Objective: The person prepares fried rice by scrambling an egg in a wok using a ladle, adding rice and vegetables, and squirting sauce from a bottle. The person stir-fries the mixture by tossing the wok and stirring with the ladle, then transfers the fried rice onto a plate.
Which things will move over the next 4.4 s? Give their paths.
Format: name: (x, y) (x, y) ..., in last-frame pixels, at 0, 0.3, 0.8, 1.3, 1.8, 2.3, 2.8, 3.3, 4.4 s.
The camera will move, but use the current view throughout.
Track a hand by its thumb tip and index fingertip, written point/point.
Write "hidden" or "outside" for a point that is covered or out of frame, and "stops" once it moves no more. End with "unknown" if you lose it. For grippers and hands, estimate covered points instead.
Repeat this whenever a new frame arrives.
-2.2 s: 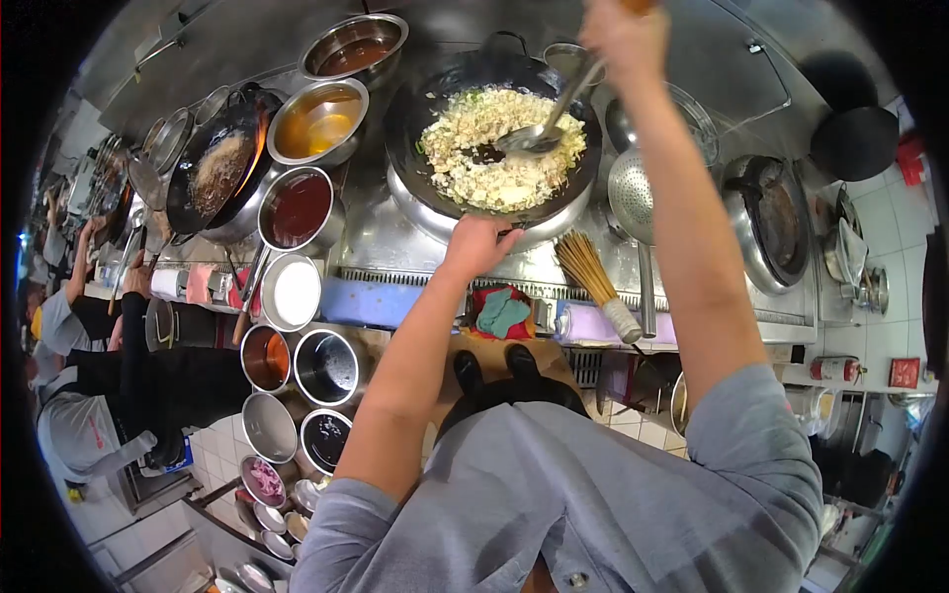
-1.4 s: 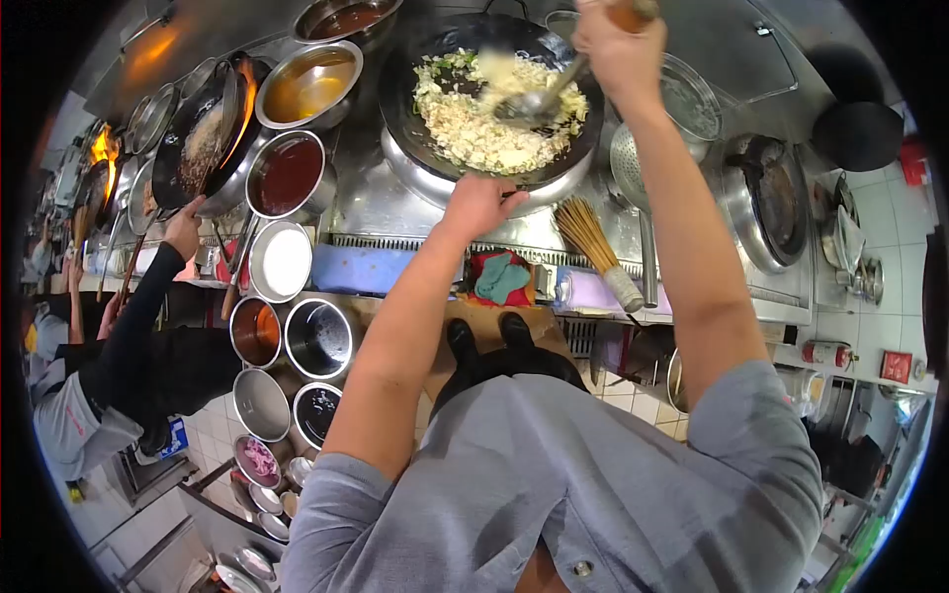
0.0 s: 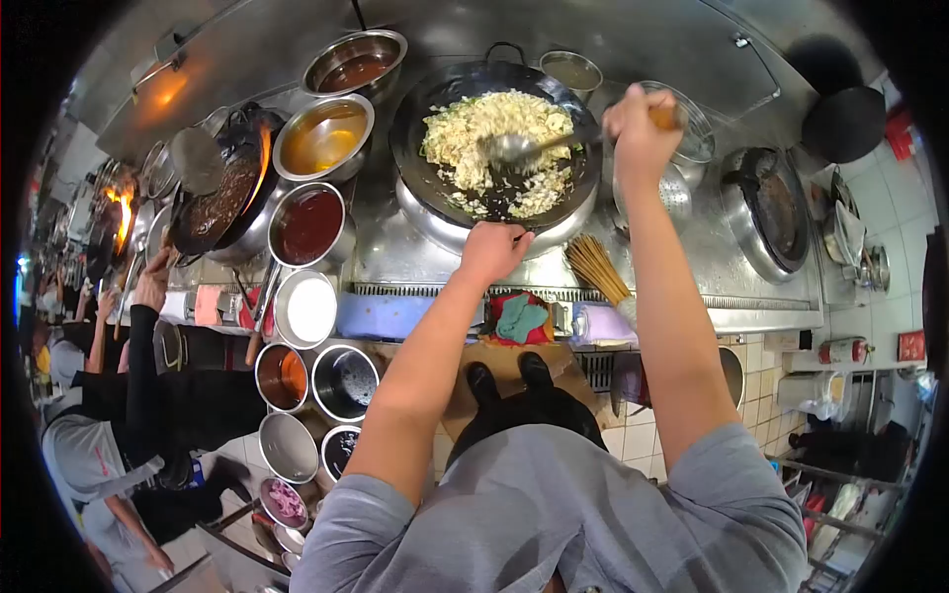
black wok with loop handles: (497, 145) (500, 156) (507, 208) (506, 232) (509, 211) (509, 176) (505, 159) (503, 152) (503, 148)
long steel ladle with wooden grip: (571, 138) (592, 184) (594, 162) (608, 198) (631, 193) (631, 189) (590, 196) (547, 211) (573, 187)
left hand: (536, 240)/(522, 244) (547, 254)/(530, 259) (565, 328)/(547, 334) (581, 328)/(561, 329) (590, 294)/(561, 303) (582, 262)/(556, 271) (581, 260)/(560, 267) (533, 239)/(524, 238) (525, 239)/(511, 236)
right hand: (625, 97)/(631, 120) (692, 97)/(700, 130) (657, 44)/(669, 68) (688, 44)/(701, 75) (695, 43)/(708, 72) (709, 77)/(720, 110) (685, 130)/(693, 152) (576, 235)/(566, 237) (583, 212)/(582, 193)

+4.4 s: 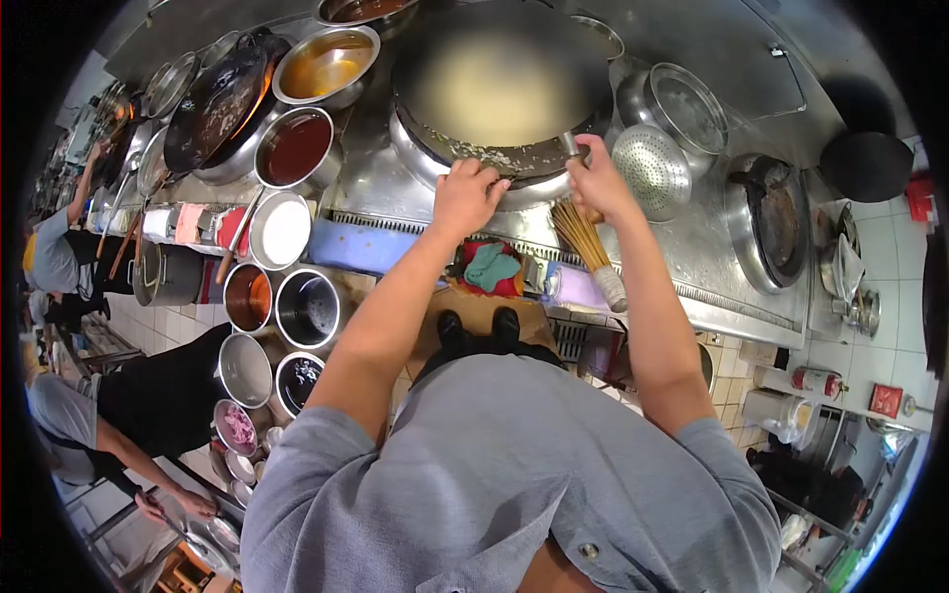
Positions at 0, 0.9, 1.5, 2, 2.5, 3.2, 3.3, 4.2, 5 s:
black wok with loop handles: (501, 92) (516, 96) (499, 98) (500, 97) (493, 97) (492, 108) (480, 157) (491, 120) (490, 92)
long steel ladle with wooden grip: (566, 141) (555, 114) (514, 115) (542, 102) (511, 151) (620, 248) (641, 303) (584, 217) (556, 185)
left hand: (507, 185)/(495, 181) (501, 182)/(490, 177) (499, 185)/(492, 178) (496, 186)/(488, 182) (494, 181)/(487, 177) (525, 204)/(511, 207) (541, 231)/(521, 232) (543, 217)/(528, 219) (503, 179)/(494, 180)
right hand: (572, 167)/(575, 149) (575, 173)/(579, 153) (537, 151)/(538, 146) (555, 168)/(565, 155) (554, 232)/(554, 190) (691, 393)/(690, 329) (731, 429)/(723, 366) (668, 315)/(652, 268) (598, 262)/(599, 227)

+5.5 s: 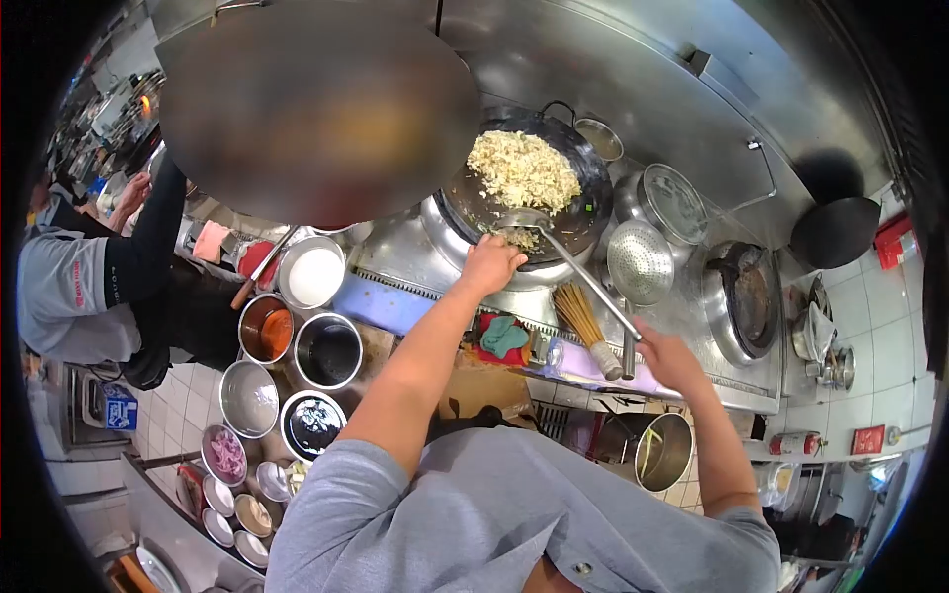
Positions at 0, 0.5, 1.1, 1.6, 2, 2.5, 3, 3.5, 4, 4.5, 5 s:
black wok with loop handles: (525, 187) (526, 192) (536, 189) (541, 185) (535, 177) (528, 211) (524, 234) (520, 187) (532, 185) stops
long steel ladle with wooden grip: (581, 276) (579, 259) (619, 242) (587, 237) (586, 273) (585, 240) (629, 336) (587, 249) (601, 150) (615, 148) (608, 129)
left hand: (525, 258)/(515, 257) (522, 259)/(511, 252) (525, 257)/(512, 257) (529, 262)/(515, 263) (538, 269)/(528, 269) (544, 321)/(531, 323) (571, 315)/(547, 319) (553, 277)/(534, 279) (544, 270)/(534, 268) stops
right hand: (629, 342)/(625, 310) (627, 317)/(622, 294) (652, 308)/(652, 284) (605, 301)/(609, 277) (630, 374)/(631, 337) (620, 323)/(615, 291) (705, 421)/(691, 384) (619, 340)/(611, 325) (652, 73)/(657, 91) (633, 83)/(638, 101) (626, 68)/(633, 86)

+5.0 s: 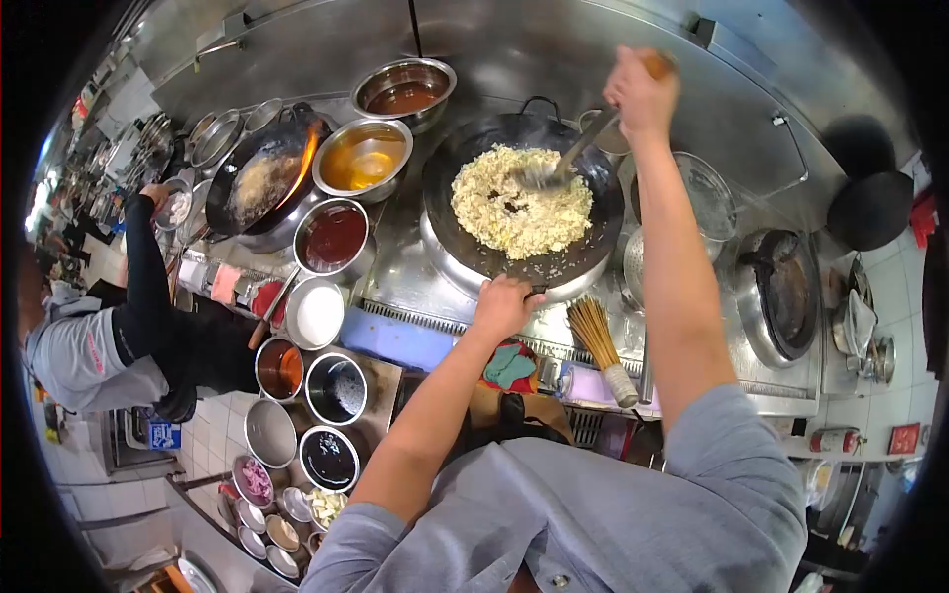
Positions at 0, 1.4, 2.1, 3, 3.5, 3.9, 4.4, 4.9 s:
black wok with loop handles: (522, 199) (525, 199) (523, 202) (531, 220) (520, 277) (516, 273) (521, 272) (516, 231)
long steel ladle with wooden grip: (589, 136) (577, 135) (560, 146) (596, 301) (602, 295) (603, 296) (610, 319) (604, 311)
left hand: (541, 298)/(526, 295) (542, 293)/(525, 293) (541, 296)/(521, 300) (547, 339)/(537, 335) (546, 396)/(525, 395) (546, 394)/(527, 393) (563, 380)/(538, 379) (568, 340)/(550, 339)
right hand: (598, 55)/(611, 77) (569, 48)/(588, 70) (589, 50)/(602, 72) (688, 244)/(688, 275) (671, 184)/(680, 221) (664, 218)/(674, 245) (701, 225)/(714, 250) (713, 219)/(721, 249)

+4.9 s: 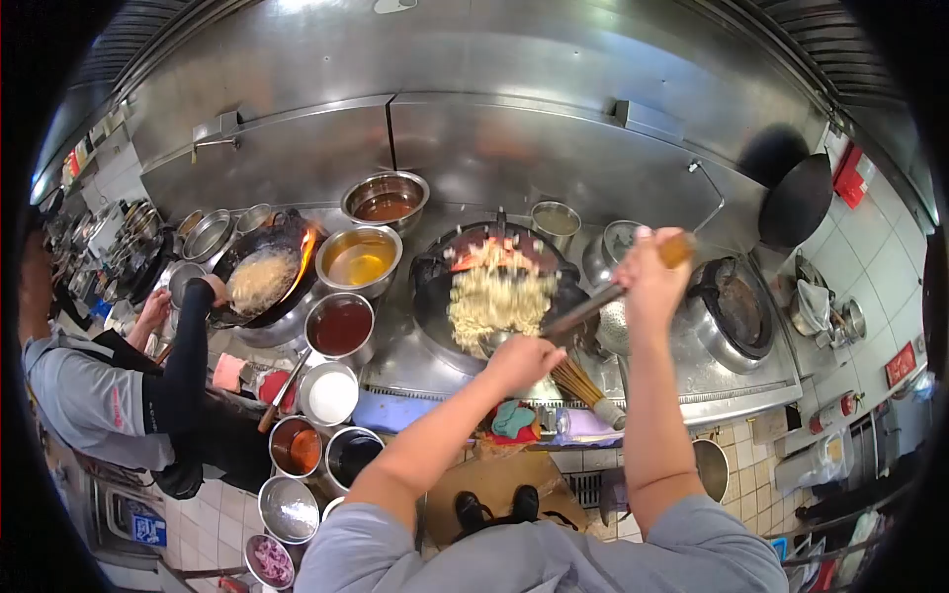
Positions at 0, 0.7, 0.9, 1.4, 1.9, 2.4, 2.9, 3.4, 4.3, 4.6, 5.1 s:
black wok with loop handles: (500, 304) (503, 312) (496, 284) (500, 288) stops
long steel ladle with wooden grip: (584, 310) (544, 319) (529, 340) (532, 327) (545, 316) (546, 303) (544, 300) (575, 231) (656, 278) (671, 219) (747, 226)
left hand: (562, 364)/(546, 371) (549, 391)/(534, 396) (529, 354)/(519, 356) (541, 475)/(544, 462) (558, 477)/(543, 455) (571, 441)/(566, 440) (527, 345)/(520, 348) (460, 549)/(454, 551) (446, 541)/(451, 546) (459, 543)/(457, 546) (474, 504)/(472, 505)
right hand: (633, 234)/(643, 250) (591, 342)/(587, 340) (571, 357)/(552, 364) (566, 380)/(564, 352) (591, 347)/(582, 342) (584, 331)/(578, 327) (573, 338)/(571, 328) (569, 247)/(567, 246) (651, 291)/(652, 289) (674, 215)/(677, 218) (731, 262)/(740, 252)

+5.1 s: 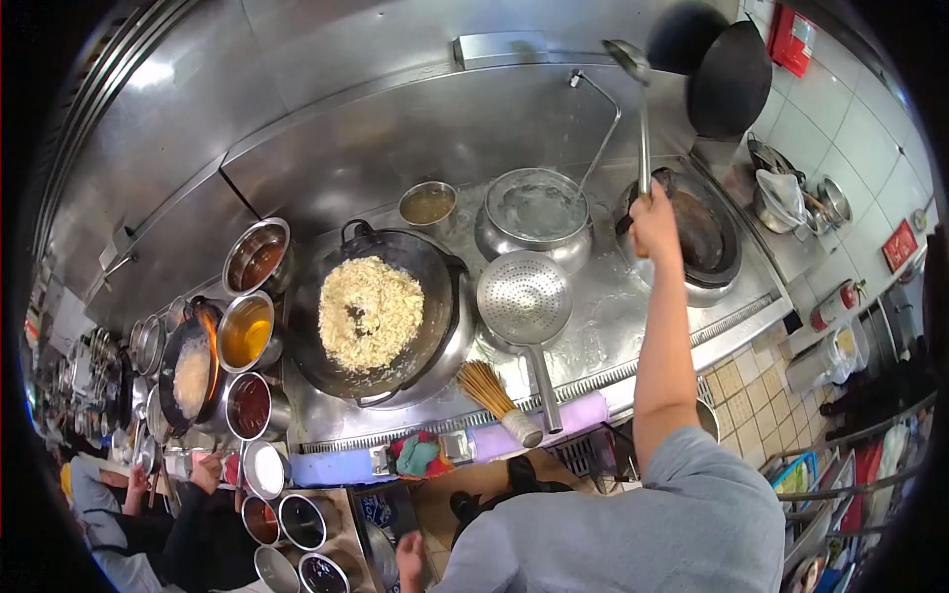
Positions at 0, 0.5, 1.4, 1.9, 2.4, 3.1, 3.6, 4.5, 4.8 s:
black wok with loop handles: (372, 314) (371, 316) (368, 316) (364, 331) (376, 368) (372, 339) (365, 308) stops
long steel ladle with wooden grip: (644, 141) (491, 290) (416, 334) (432, 424) (383, 389) (382, 379) (365, 366) (383, 349) (398, 335)
steel swivel faucet: (615, 114) (542, 107) (535, 94) stops
left hand: (418, 535)/(420, 534) (389, 395)/(384, 393) (383, 398)/(383, 399) (393, 414)/(390, 414) (423, 456)/(419, 458) (413, 440)/(410, 440) (376, 395)/(375, 396) stops
right hand: (630, 201)/(646, 180) (510, 351)/(516, 324) (458, 376)/(453, 352) (523, 494)/(502, 447) (441, 437)/(431, 401) (440, 431)/(427, 395) (424, 401)/(419, 382) (436, 382)/(427, 359) (456, 369)/(452, 346)

